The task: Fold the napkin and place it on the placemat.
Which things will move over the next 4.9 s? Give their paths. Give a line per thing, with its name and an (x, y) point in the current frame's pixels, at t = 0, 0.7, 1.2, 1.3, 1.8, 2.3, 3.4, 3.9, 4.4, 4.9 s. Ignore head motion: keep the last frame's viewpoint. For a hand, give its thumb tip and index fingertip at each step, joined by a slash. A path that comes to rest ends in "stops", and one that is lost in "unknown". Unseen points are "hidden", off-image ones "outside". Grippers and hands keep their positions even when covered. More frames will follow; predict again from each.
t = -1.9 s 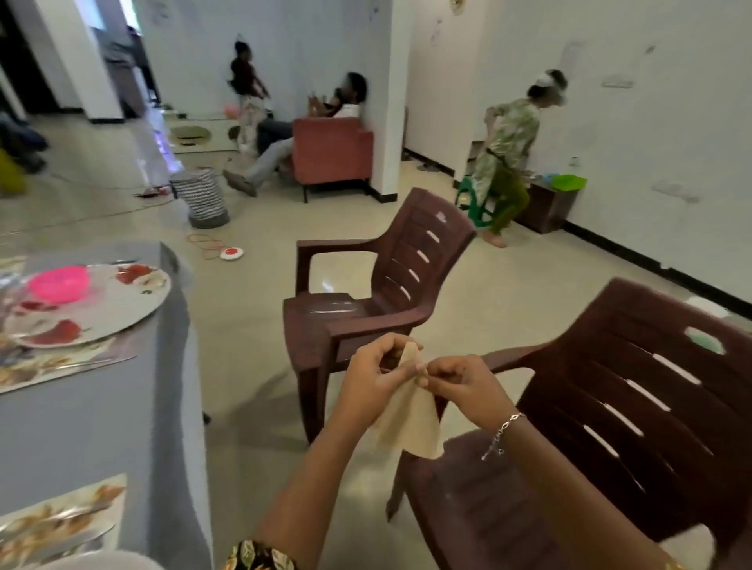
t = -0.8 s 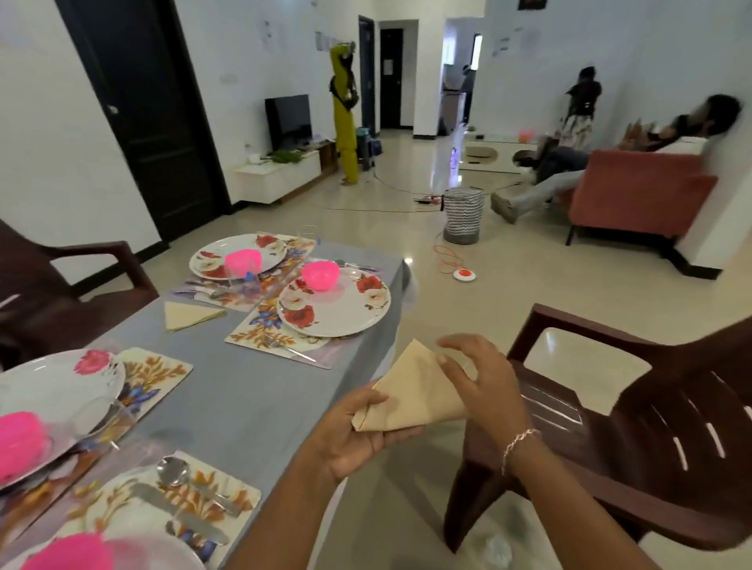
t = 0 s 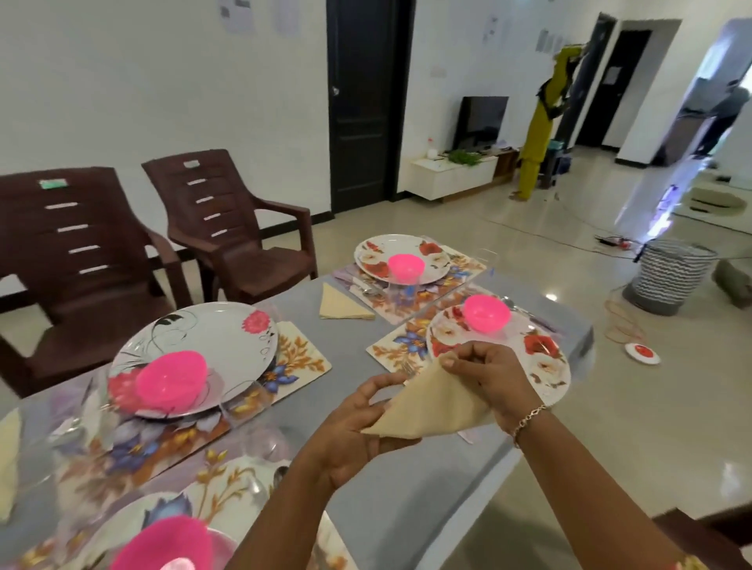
beige paper napkin: (430, 405) (392, 352) (386, 376) (380, 381) (379, 391) (351, 456) (346, 455) (327, 464) stops
left hand: (403, 406)/(410, 385) (359, 352)/(356, 341) (377, 328)/(379, 327) (378, 332)/(377, 340) (365, 425)/(374, 427) (355, 493)/(361, 499) (315, 518)/(326, 530) outside unknown
right hand: (439, 362)/(446, 363) (402, 319)/(404, 304) (359, 323)/(365, 319) (363, 318)/(376, 315) (353, 330)/(360, 329) (315, 413)/(310, 413) (306, 470)/(298, 463) outside unknown

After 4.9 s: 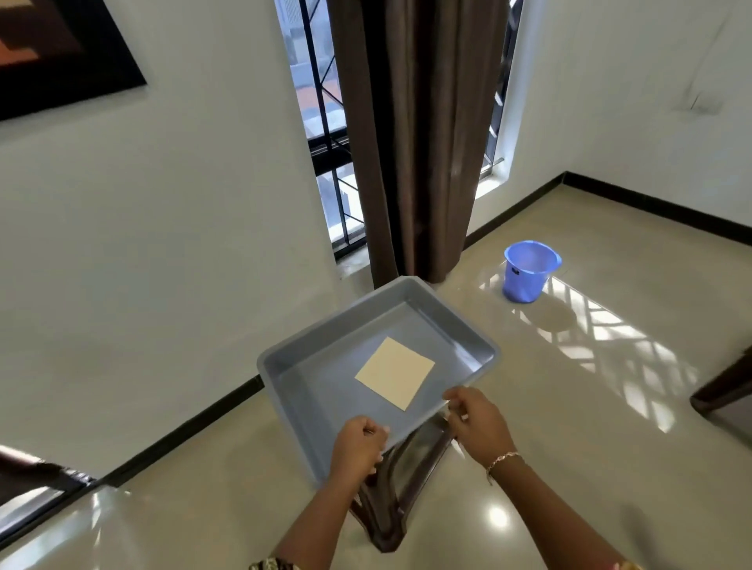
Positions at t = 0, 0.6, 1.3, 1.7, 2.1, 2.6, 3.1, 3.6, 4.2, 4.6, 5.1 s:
beige paper napkin: (395, 373) (395, 374) (402, 359) (432, 334) outside hidden hidden hidden hidden hidden hidden
left hand: (382, 426)/(380, 439) (354, 372)/(361, 368) (353, 365)/(351, 361) (396, 332)/(406, 361) (524, 546)/(534, 543) outside unknown
right hand: (450, 412)/(443, 399) (434, 363)/(430, 362) (410, 350)/(414, 349) (449, 333)/(448, 324) outside unknown

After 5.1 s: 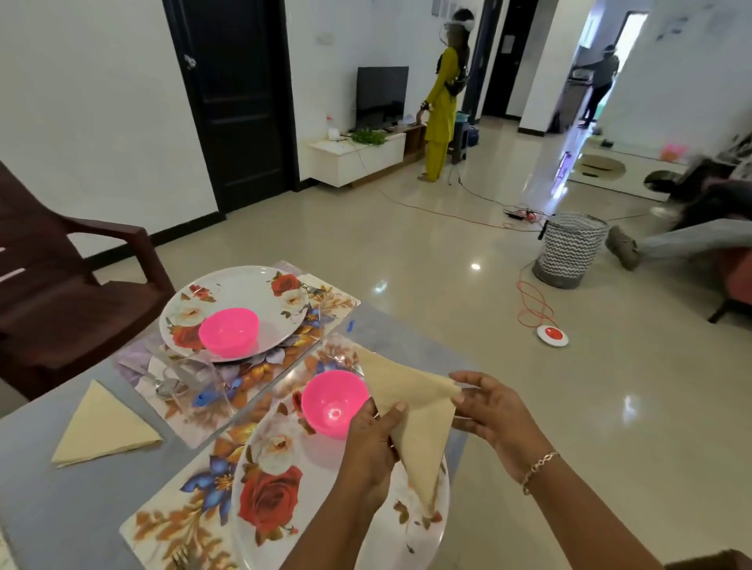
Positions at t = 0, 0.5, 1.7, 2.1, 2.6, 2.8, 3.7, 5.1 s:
beige paper napkin: (417, 417) (437, 368) (413, 349) stops
floral placemat: (200, 517) (200, 517) (200, 517) (200, 517) (200, 517) (199, 497) (203, 491) (186, 520)
left hand: (405, 405)/(407, 389) (426, 374)/(403, 351) (384, 338)/(368, 330) (389, 346)/(389, 339) (246, 532)/(243, 520) outside outside (399, 435)/(390, 412)
right hand: (446, 399)/(445, 382) (443, 350)/(442, 350) (422, 355)/(421, 342) (428, 351)/(421, 333) (411, 372)/(404, 372) (411, 372)/(404, 374) (397, 368)/(392, 365) (413, 377)/(409, 388)

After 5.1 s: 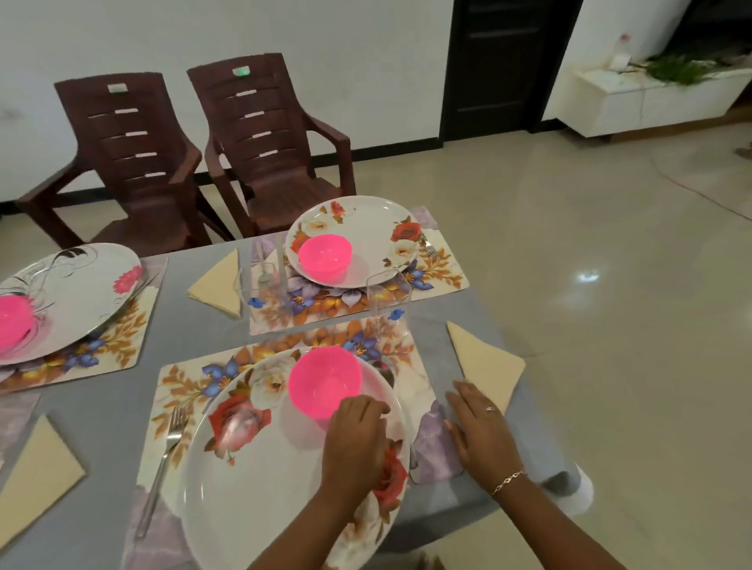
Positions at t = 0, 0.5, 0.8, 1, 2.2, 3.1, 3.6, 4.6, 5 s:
white plate with red roses: (288, 470) (301, 468) (296, 464) (291, 452) (278, 447) (284, 445) (269, 437) stops
steel spoon: (382, 388) (382, 388) (382, 388) (382, 388) (382, 388) (382, 388) (382, 388) (382, 388) (402, 394)
left hand: (391, 450)/(392, 422) (324, 565)/(324, 476) outside/(313, 492) outside/(311, 475) (406, 438)/(400, 393) (400, 435)/(380, 375) (378, 427)/(361, 380) (385, 457)/(366, 404) (401, 453)/(385, 408)
right hand: (446, 405)/(448, 411) (381, 420)/(387, 416) unknown

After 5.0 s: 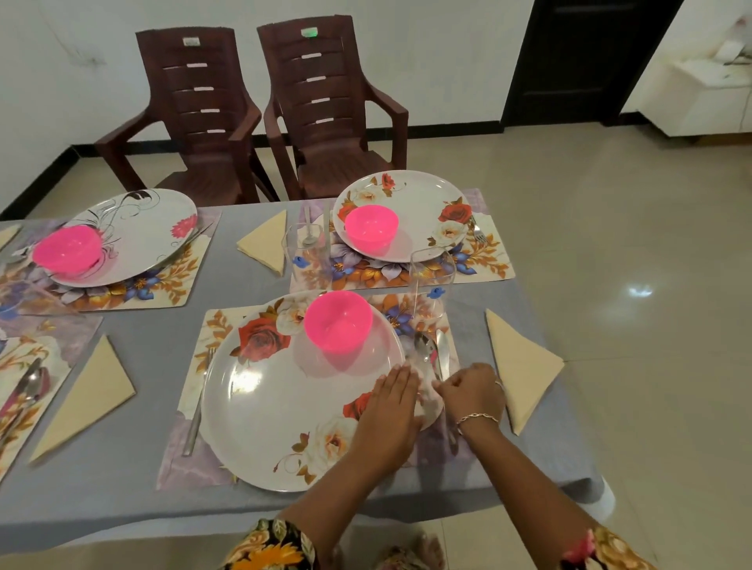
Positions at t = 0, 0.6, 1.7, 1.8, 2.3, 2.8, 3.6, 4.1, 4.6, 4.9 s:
white plate with red roses: (303, 390) (298, 392) (321, 379) (326, 377) (323, 385) (323, 388) (323, 387) (325, 388) (327, 372) (327, 372)
steel spoon: (434, 370) (453, 378) (446, 391) (446, 391) (446, 391) (446, 391) (446, 391) (446, 391) (446, 391) hidden
steel table knife: (444, 358) (419, 405) (419, 405) (419, 405) (419, 405) (419, 405) (419, 405) (419, 405) (419, 405) hidden
left hand: (423, 428)/(412, 383) (448, 418)/(437, 355) (254, 491)/(208, 442) (253, 492)/(219, 458) (240, 498)/(216, 480) (247, 495)/(220, 487) (255, 492)/(220, 486) (237, 484)/(227, 489) (213, 499)/(209, 494) (69, 487)/(77, 473)
right hand: (435, 378)/(446, 387) (452, 390)/(458, 400) (374, 516)/(389, 438) (378, 516)/(393, 443) (361, 479)/(395, 457) (356, 472)/(393, 470) (384, 487)/(401, 463) (378, 483)/(400, 467) (376, 466)/(385, 461) (198, 457)/(202, 452)

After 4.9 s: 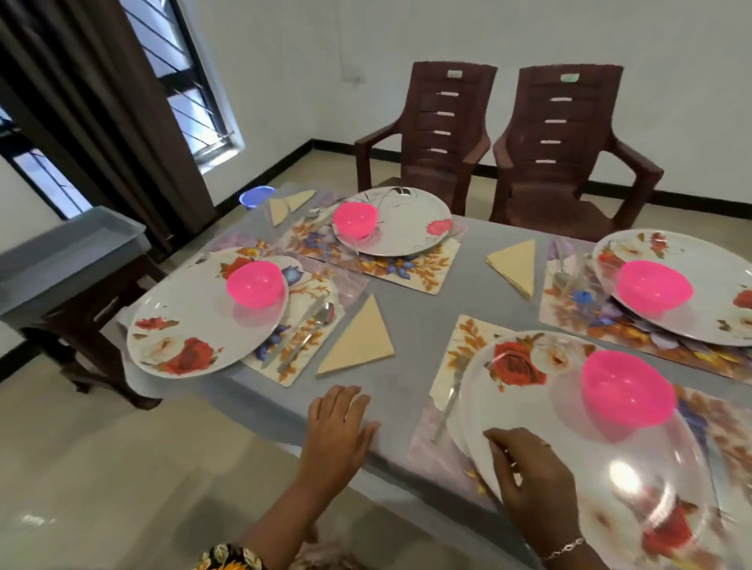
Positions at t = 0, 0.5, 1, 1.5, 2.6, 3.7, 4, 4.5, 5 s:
white plate with red and white roses: (209, 311) (209, 311) (217, 323) (236, 329) (222, 338) (243, 318) (227, 311) (243, 308) (245, 311)
left hand: (377, 411)/(369, 401) (238, 327)/(244, 324) (145, 283)/(168, 284) (141, 314)/(154, 301) (117, 355)/(152, 312) (142, 328)/(152, 336) (123, 333)/(148, 298) (156, 330)/(168, 323) (145, 328)/(158, 327)
right hand: (498, 443)/(487, 439) (268, 355)/(270, 356) (236, 340)/(244, 342) (235, 382)/(249, 364) (190, 374)/(242, 377) (206, 360)/(235, 383) (159, 351)/(248, 353) (175, 346)/(254, 355) (193, 368)/(244, 357)

